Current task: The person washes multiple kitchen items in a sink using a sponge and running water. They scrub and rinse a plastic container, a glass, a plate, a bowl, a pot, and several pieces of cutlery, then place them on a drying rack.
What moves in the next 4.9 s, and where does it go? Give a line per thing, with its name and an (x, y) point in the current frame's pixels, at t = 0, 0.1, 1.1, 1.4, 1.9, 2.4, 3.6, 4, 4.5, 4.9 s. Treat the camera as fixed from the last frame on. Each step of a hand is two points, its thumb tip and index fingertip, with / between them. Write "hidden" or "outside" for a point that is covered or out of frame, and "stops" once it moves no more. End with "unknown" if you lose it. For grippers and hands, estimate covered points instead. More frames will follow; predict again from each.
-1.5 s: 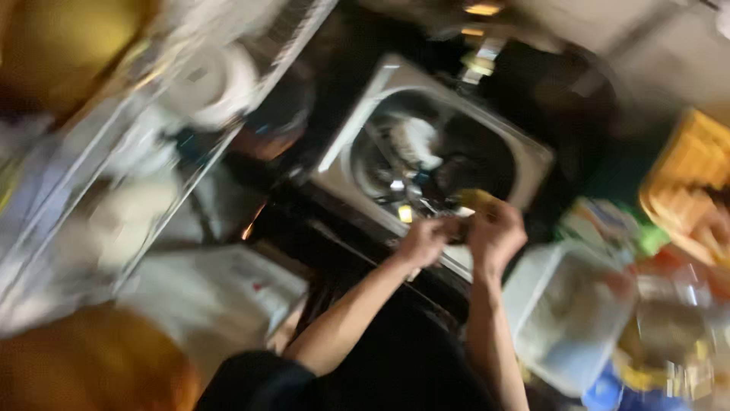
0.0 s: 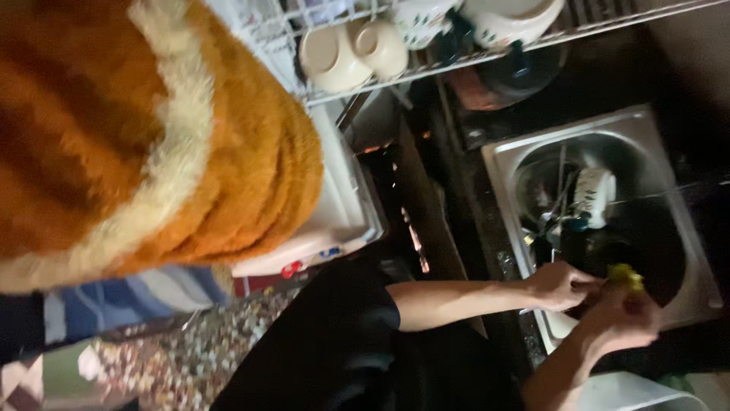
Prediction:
yellow sponge: (623, 277) (611, 273) (612, 307) (609, 324) (599, 309) hidden (606, 291) (598, 294) (578, 291) (577, 324)
silver fork: (586, 285) (592, 280) (542, 311) (545, 313) (559, 303) (599, 316) (607, 278) (608, 270) (576, 270) (583, 277)
left hand: (591, 290)/(606, 285) (594, 290)/(604, 282) (580, 310)/(580, 314) (574, 313)/(577, 324) (571, 302)/(575, 312) (593, 328)/(587, 322) (618, 267)/(611, 270) (620, 229)/(611, 233) (591, 235)/(593, 240) (596, 236)/(606, 237)
right hand: (618, 278)/(621, 280) (616, 284)/(622, 283) (614, 317)/(619, 295) (614, 327)/(611, 306) (599, 306)/(603, 289) (622, 312)/(599, 291) (611, 303)/(623, 290) (603, 302)/(591, 301) (582, 299)/(582, 293) (585, 332)/(595, 329)

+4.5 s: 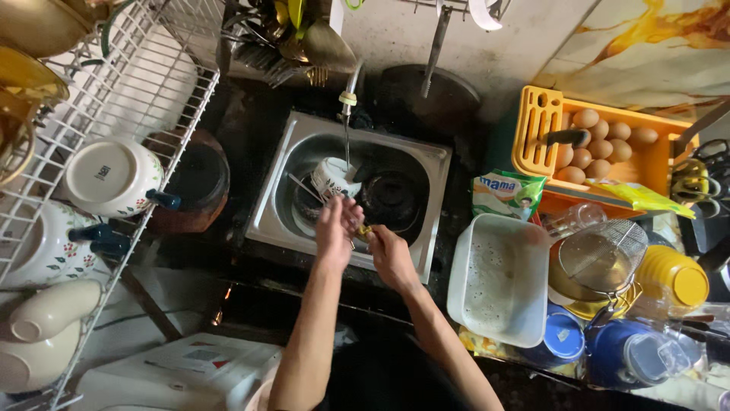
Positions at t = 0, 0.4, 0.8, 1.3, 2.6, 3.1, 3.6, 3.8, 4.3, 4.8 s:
yellow sponge: (365, 232) (393, 243) (427, 273) hidden (377, 257) (372, 267) (392, 267) (393, 265) (390, 266) (412, 260)
silver fork: (354, 223) (366, 218) (393, 240) (434, 260) (360, 169) (367, 155) (383, 154) (386, 155) (371, 165) (383, 218)
left hand: (335, 199)/(343, 198) (345, 193)/(352, 186) (392, 221)/(404, 222) (436, 242)/(451, 248) (355, 119)/(362, 131) (342, 115)/(351, 122) (364, 116)/(374, 131) (355, 124)/(373, 134) (346, 137)/(358, 146) (388, 207)/(392, 216)
right hand: (370, 234)/(370, 229) (398, 243)/(403, 234) (436, 275)/(433, 265) (437, 298)/(432, 305) (380, 246)/(373, 247) (376, 255)/(368, 259) (394, 256)/(389, 260) (397, 255)/(390, 257) (395, 257)/(390, 258) (407, 261)/(415, 246)

